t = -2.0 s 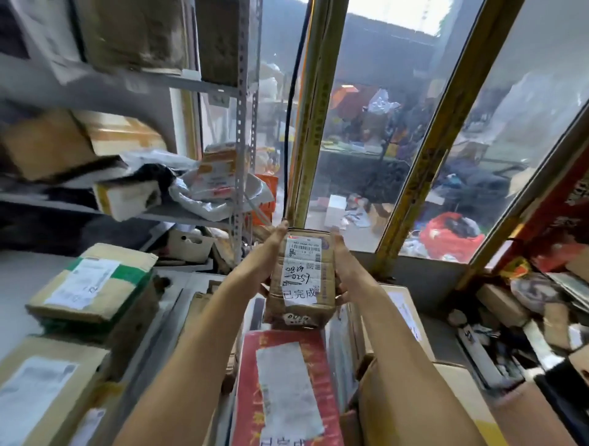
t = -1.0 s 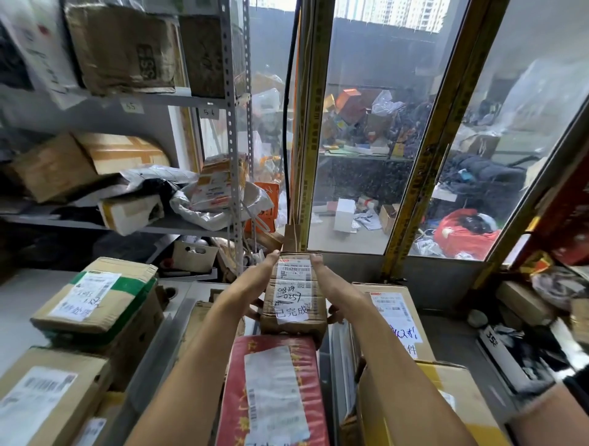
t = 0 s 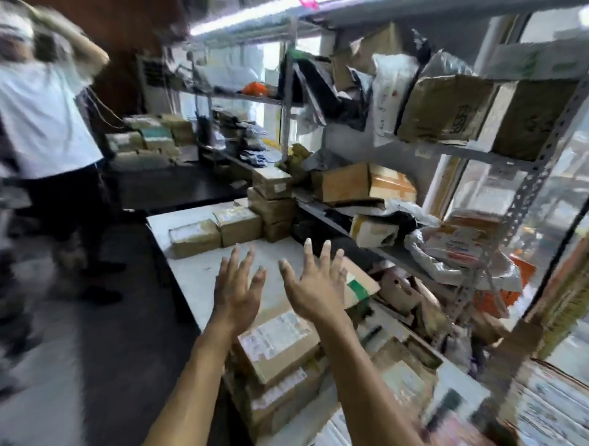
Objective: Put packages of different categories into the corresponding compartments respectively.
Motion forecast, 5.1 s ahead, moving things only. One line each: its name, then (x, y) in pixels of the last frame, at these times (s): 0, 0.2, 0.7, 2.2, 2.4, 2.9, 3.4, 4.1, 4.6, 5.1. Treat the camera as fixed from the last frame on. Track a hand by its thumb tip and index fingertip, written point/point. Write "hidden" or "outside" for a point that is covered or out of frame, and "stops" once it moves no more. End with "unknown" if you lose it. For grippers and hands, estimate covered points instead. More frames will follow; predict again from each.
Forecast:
brown box with red-logo label and 待处理 tag: hidden (245, 202) (245, 202) (245, 202) (245, 202) (245, 202) (245, 202) (245, 196) (225, 200) (211, 180)
left hand: (264, 265)/(252, 247) (172, 250)/(170, 232) (92, 231)/(95, 221) (157, 167)/(167, 169) (171, 173)/(178, 170) (207, 173)/(212, 173) (236, 182)/(241, 184) (241, 191)/(246, 199) (223, 187)/(226, 197) (209, 167)/(215, 176)
right hand: (284, 258)/(309, 237) (211, 250)/(242, 232) (133, 235)/(165, 222) (176, 182)/(196, 183) (186, 183)/(205, 185) (219, 183)/(233, 186) (242, 189)/(254, 193) (235, 187)/(248, 189) (237, 194)/(227, 198) (225, 176)/(216, 180)

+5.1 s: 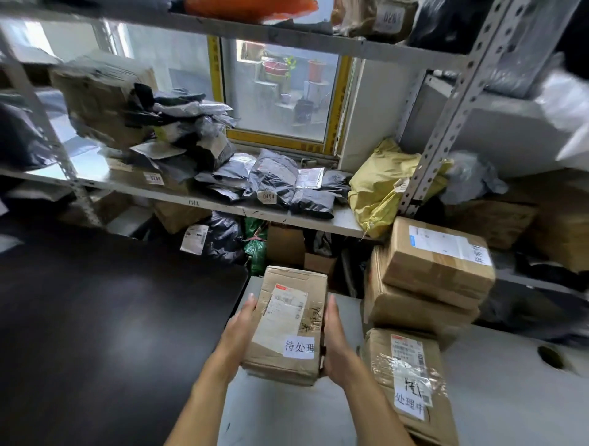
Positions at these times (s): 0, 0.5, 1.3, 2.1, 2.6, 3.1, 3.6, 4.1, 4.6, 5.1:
brown box with red-logo label and 待处理 tag: (287, 325) (307, 357) outside hidden hidden hidden outside outside outside outside
left hand: (256, 292)/(274, 301) (278, 317)/(296, 327) outside unknown
right hand: (332, 300)/(294, 314) (368, 336)/(317, 343) outside unknown

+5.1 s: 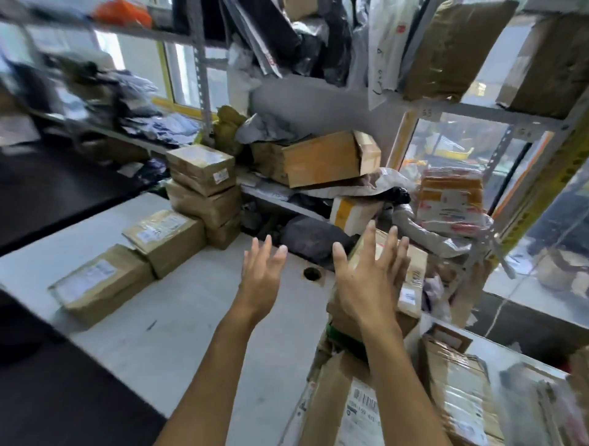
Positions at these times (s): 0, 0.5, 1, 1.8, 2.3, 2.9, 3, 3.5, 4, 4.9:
creased brown box with 待处理 tag: (101, 285) (101, 285) (101, 285) (101, 285) (101, 280) (78, 277) (73, 286) (5, 397) outside outside
left hand: (282, 246)/(270, 233) (4, 317)/(3, 297) outside (51, 224)/(65, 225) (88, 235)/(103, 256) (90, 230)/(96, 258) (88, 236)/(90, 267) (41, 323)/(36, 369) outside (365, 366)/(385, 405)
right hand: (340, 242)/(376, 219) (123, 297)/(161, 255) (24, 284)/(77, 253) (113, 247)/(146, 246) (136, 254)/(150, 280) (116, 261)/(130, 288) (109, 277)/(118, 305) (12, 431)/(63, 418) outside outside/(497, 440)

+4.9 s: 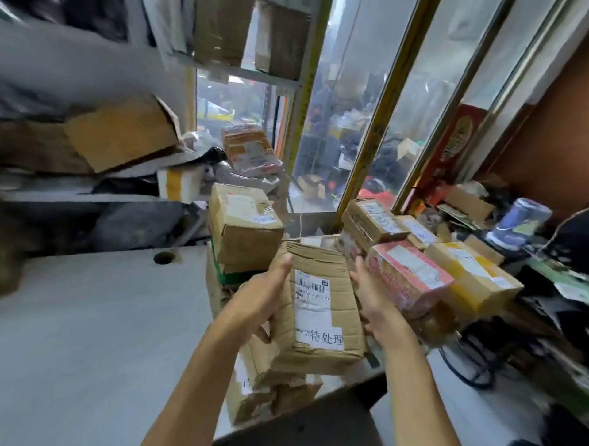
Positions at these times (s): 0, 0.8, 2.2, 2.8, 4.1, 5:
creased brown box with 待处理 tag: (313, 311) (274, 299) (263, 296) stops
left hand: (291, 247)/(300, 273) (247, 254)/(256, 272) outside outside outside outside
right hand: (355, 251)/(342, 258) (297, 240)/(285, 258) outside/(40, 300) outside outside outside

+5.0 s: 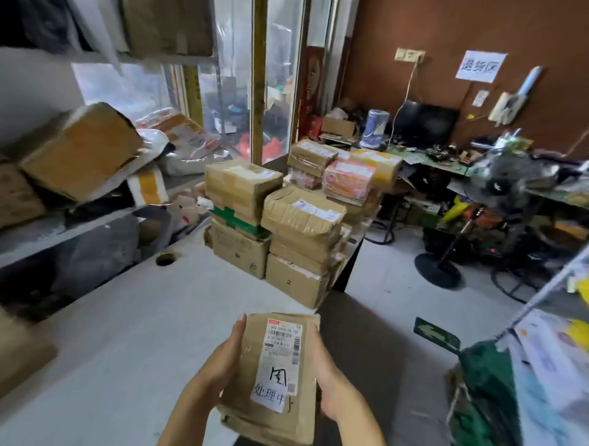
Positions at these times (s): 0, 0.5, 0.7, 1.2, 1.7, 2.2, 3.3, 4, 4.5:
taped brown box labeled 处理中: (273, 377) (428, 356) (434, 326) (387, 228) (325, 187) (304, 198) hidden hidden hidden
left hand: (243, 316)/(270, 339) (432, 290)/(440, 318) (442, 265)/(448, 290) (380, 176)/(372, 198) (309, 153)/(299, 172) (292, 176)/(301, 181) (329, 163)/(300, 167) (332, 399)/outside outside
right hand: (306, 318)/(298, 334) (487, 314)/(452, 326) (487, 290)/(458, 301) (407, 186)/(399, 197) (334, 146)/(323, 155) (300, 162)/(295, 176) (315, 167)/(284, 150) (255, 321)/(217, 293) (88, 339)/(86, 307)

